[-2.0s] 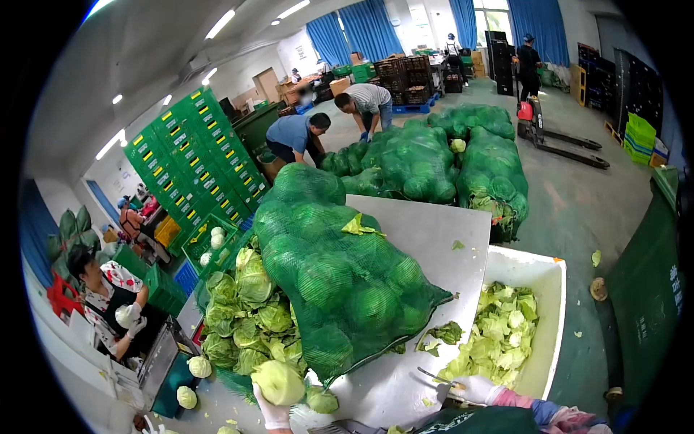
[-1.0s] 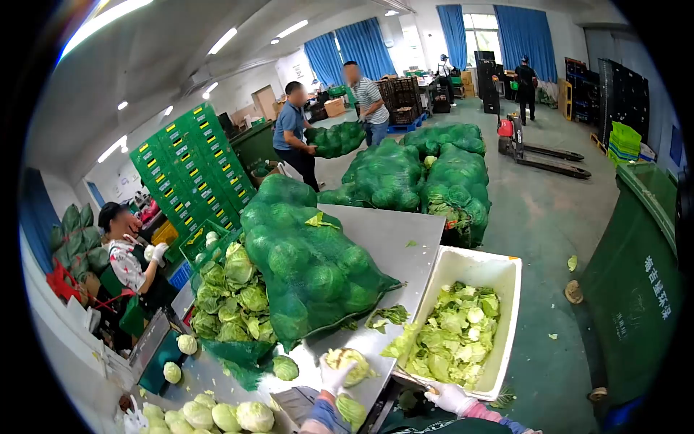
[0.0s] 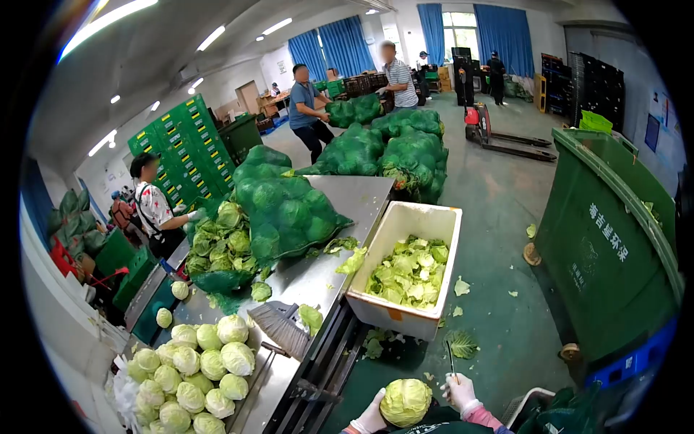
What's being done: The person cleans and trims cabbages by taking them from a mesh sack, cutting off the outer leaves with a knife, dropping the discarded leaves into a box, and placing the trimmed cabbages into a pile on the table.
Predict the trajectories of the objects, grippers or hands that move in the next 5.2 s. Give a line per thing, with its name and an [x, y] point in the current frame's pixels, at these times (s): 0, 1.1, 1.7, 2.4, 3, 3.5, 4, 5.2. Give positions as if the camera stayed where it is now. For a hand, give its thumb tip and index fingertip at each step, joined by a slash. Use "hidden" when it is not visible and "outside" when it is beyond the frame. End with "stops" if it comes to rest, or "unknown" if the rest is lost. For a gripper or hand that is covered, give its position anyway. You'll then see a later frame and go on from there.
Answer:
pale green cabbage: [406, 401] outside outside [360, 411] [379, 338] [331, 268] [342, 253] [334, 260]
trimming knife: [451, 363] outside outside [415, 395] [424, 325] [358, 282] [359, 255] [349, 256]
left hand: [382, 389]/[406, 387] outside outside [338, 397]/[366, 398] [358, 325]/[375, 326] [333, 262]/[318, 261] [347, 257]/[332, 246] [337, 257]/[324, 255]
right hand: [445, 379]/[443, 378] outside outside [413, 406]/[411, 410] [424, 338]/[421, 337] [365, 279]/[366, 282] [360, 257]/[364, 256] [351, 262]/[349, 256]

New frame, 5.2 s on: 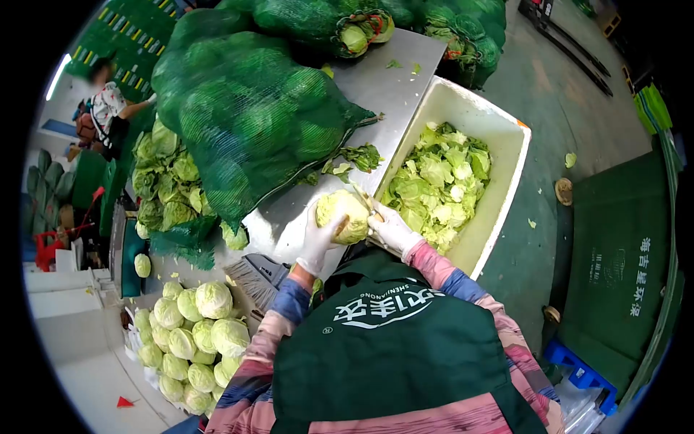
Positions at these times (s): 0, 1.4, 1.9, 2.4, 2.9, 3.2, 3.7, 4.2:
trimming knife: [365, 201] [382, 185] [362, 190] [377, 178] [391, 180] [355, 194] [404, 183] [376, 181]
left hand: [347, 217]/[324, 198] [342, 229]/[328, 211] [342, 219]/[327, 206] [327, 216]/[330, 208] [327, 213]/[333, 209] [342, 213]/[325, 211] [320, 213]/[335, 208] [326, 227]/[329, 220]
right hand: [369, 217]/[366, 197] [385, 188]/[391, 176] [356, 197]/[369, 190] [378, 196]/[389, 189] [387, 189]/[408, 179] [351, 201]/[369, 187] [397, 196]/[408, 187] [366, 193]/[377, 186]

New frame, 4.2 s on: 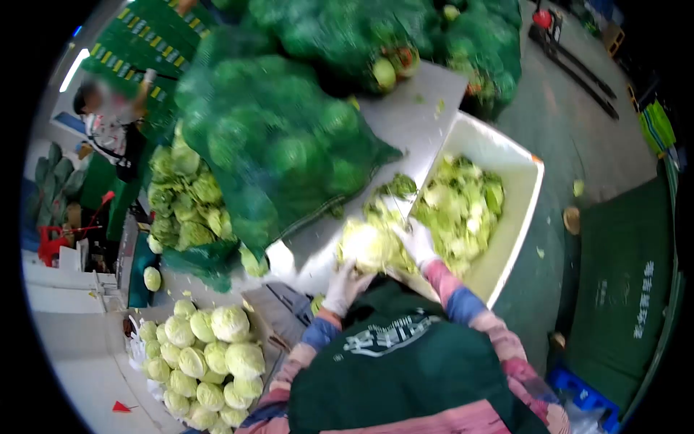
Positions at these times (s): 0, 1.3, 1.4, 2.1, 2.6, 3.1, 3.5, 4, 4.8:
pale green cabbage: [367, 245] [366, 236] [368, 236] [355, 254] [359, 246] [346, 235] [351, 241] [371, 236] [371, 246]
trimming knife: [402, 217] [389, 226] [390, 229] [369, 230] [401, 219] [400, 218] [438, 201] [375, 229] [403, 213]
left hand: [352, 261]/[353, 252] [375, 244]/[347, 227] [380, 249]/[349, 226] [366, 267]/[336, 244] [377, 263]/[337, 232] [334, 245]/[337, 223] [333, 242]/[356, 229] [384, 256]/[352, 218] [377, 265]/[355, 225]
right hand: [392, 229]/[402, 222] [384, 235]/[393, 224] [382, 236]/[396, 221] [380, 244]/[389, 235] [395, 229]/[403, 214] [391, 236]/[399, 202] [431, 214]/[440, 201] [379, 238]/[388, 218] [404, 209]/[408, 209]

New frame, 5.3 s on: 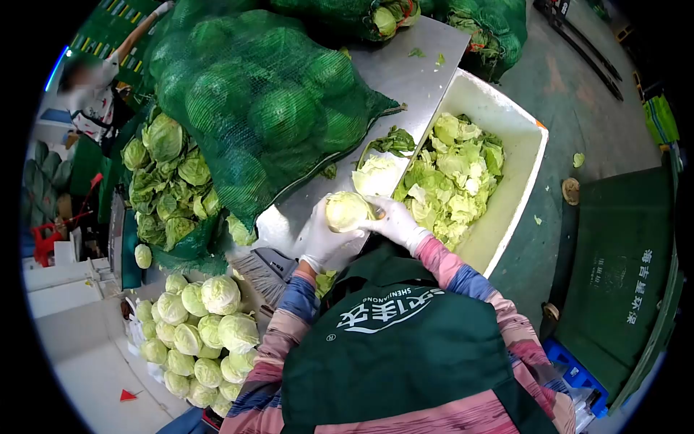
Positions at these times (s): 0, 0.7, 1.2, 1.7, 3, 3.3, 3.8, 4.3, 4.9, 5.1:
pale green cabbage: [348, 212] [322, 202] [314, 213] [169, 272] hidden hidden hidden hidden hidden hidden
trimming knife: [373, 209] [305, 219] [388, 174] hidden [369, 217] [373, 214] [397, 197] [372, 172] [394, 125] [410, 137]
leafy green cabbage: hidden hidden hidden hidden [189, 237] [164, 235] [356, 201] [370, 177] [391, 159] [395, 162]
left hand: [359, 232]/[330, 196] [308, 218]/[333, 191] [299, 218]/[337, 202] [156, 284]/[165, 268] [200, 244]/[175, 231] [185, 242]/[149, 241] [363, 206]/[335, 181] [366, 187]/[358, 164] [404, 190]/[388, 143] [407, 194]/[382, 137]
right hand: [360, 220]/[364, 194] [334, 238]/[328, 200] [385, 188]/[388, 155] [446, 176]/[451, 171] [373, 236]/[381, 226] [378, 228]/[388, 217] [386, 209]/[402, 189] [368, 208]/[391, 157] [406, 159]/[410, 151] [414, 159]/[420, 152]

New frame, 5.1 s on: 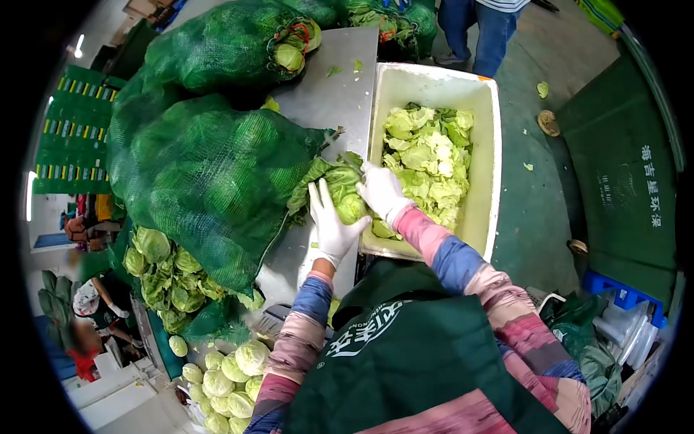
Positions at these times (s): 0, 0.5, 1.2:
trimming knife: [349, 164] [401, 193] [378, 193]
left hand: [366, 219]/[320, 179] [346, 223]/[313, 192] [363, 224]/[325, 189]
right hand: [362, 182]/[365, 172] [400, 199]/[404, 192] [376, 206]/[382, 205]

